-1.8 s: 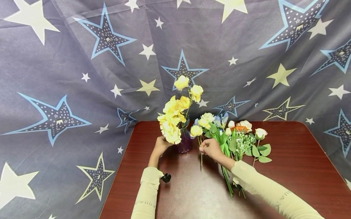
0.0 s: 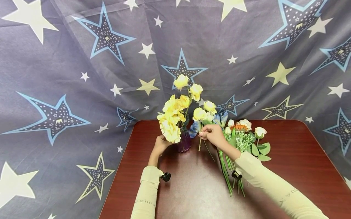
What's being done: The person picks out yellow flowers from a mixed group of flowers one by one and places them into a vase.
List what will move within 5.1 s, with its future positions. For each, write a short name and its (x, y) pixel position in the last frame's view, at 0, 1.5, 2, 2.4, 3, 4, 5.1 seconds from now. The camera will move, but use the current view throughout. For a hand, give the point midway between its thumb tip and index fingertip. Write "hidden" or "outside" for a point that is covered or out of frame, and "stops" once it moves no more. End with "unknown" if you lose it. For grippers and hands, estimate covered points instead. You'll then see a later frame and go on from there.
yellow rose stem with two blooms: (202, 116) (203, 106) (206, 101) (205, 99) (198, 96) (193, 96) (187, 104)
right hand: (195, 133) (194, 124) (195, 118) (193, 115) (190, 115) (184, 109) (179, 116)

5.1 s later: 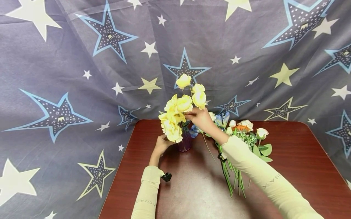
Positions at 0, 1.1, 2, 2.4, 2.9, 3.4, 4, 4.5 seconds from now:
yellow rose stem with two blooms: (189, 104) (181, 103) (179, 112) (178, 113) (178, 116) (178, 120) (181, 121) (183, 118)
right hand: (180, 115) (176, 113) (180, 122) (180, 122) (180, 125) (181, 126) (181, 123) (183, 117)

